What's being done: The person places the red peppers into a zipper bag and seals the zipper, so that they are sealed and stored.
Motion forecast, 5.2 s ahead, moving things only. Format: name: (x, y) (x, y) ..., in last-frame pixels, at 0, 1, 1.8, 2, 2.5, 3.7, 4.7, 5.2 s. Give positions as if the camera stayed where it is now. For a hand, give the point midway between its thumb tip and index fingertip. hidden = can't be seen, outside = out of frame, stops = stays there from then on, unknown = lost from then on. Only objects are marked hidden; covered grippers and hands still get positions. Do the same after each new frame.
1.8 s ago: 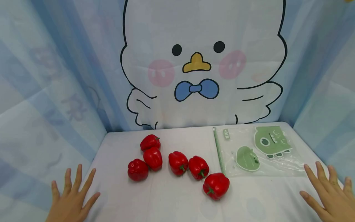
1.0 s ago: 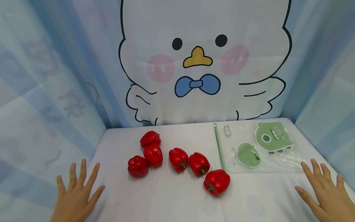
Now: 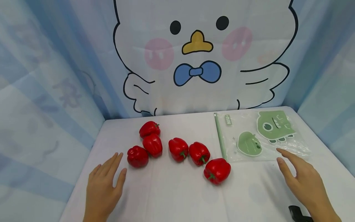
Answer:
red bell pepper: (217, 171) (217, 171) (217, 171) (217, 171) (217, 171) (219, 170) (223, 158) (224, 140)
left hand: (126, 161) (167, 155) (200, 160) (208, 163) (219, 166) (223, 172) (226, 159) (226, 137)
right hand: (278, 153) (241, 145) (227, 141) (227, 143) (230, 146) (233, 151) (236, 151) (243, 147)

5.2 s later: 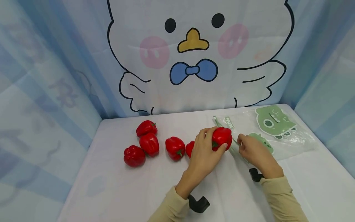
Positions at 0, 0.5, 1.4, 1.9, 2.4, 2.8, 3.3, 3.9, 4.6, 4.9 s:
red bell pepper: (220, 139) (222, 135) (230, 142) (231, 139) (233, 136) (235, 135) (237, 135) (241, 136) stops
left hand: (222, 136) (222, 131) (231, 138) (232, 136) (233, 134) (235, 133) (235, 133) (233, 136) (226, 143) (217, 142)
right hand: (240, 146) (243, 142) (244, 138) (243, 139) (244, 138) (242, 139) stops

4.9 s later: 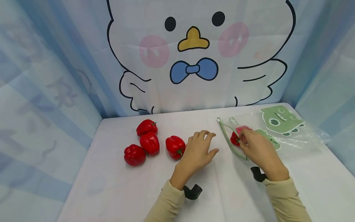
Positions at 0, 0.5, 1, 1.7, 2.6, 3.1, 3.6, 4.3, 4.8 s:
red bell pepper: (196, 151) (196, 151) (198, 151) (198, 150) (199, 150) (206, 148) (211, 143) (224, 143) (230, 142)
left hand: (217, 142) (206, 145) (205, 148) (204, 149) (204, 148) (210, 143) (214, 139) (227, 140) (234, 141)
right hand: (241, 140) (241, 141) (242, 147) stops

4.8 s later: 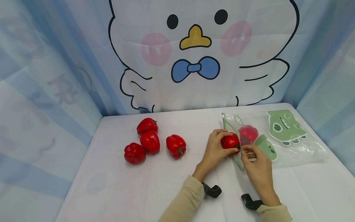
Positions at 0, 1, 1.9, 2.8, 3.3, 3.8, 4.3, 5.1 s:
red bell pepper: (230, 142) (233, 136) (238, 134) (242, 135) stops
left hand: (235, 141) (235, 134) (234, 134) (235, 137) (226, 141) (214, 139) (201, 134) (186, 137)

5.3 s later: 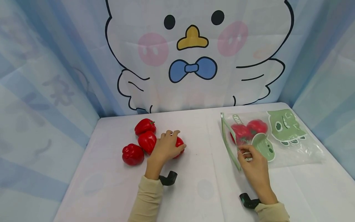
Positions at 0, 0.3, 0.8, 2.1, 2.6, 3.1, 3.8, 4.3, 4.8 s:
red bell pepper: (175, 146) (175, 146) (177, 145) (201, 135) (214, 137) (223, 140) (228, 141) (230, 143) (233, 143)
left hand: (183, 140) (182, 141) (182, 137) (201, 128) (215, 132) (224, 136) (229, 138) stops

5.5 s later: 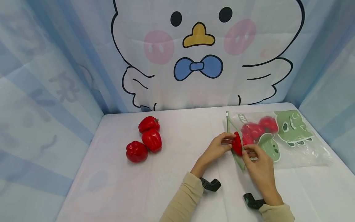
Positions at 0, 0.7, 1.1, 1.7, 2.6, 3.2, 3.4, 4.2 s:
red bell pepper: (242, 143) (250, 141) (253, 141) stops
left hand: (234, 141) (240, 143) (243, 146) (241, 144) (219, 142) (202, 140) (196, 138) (176, 132)

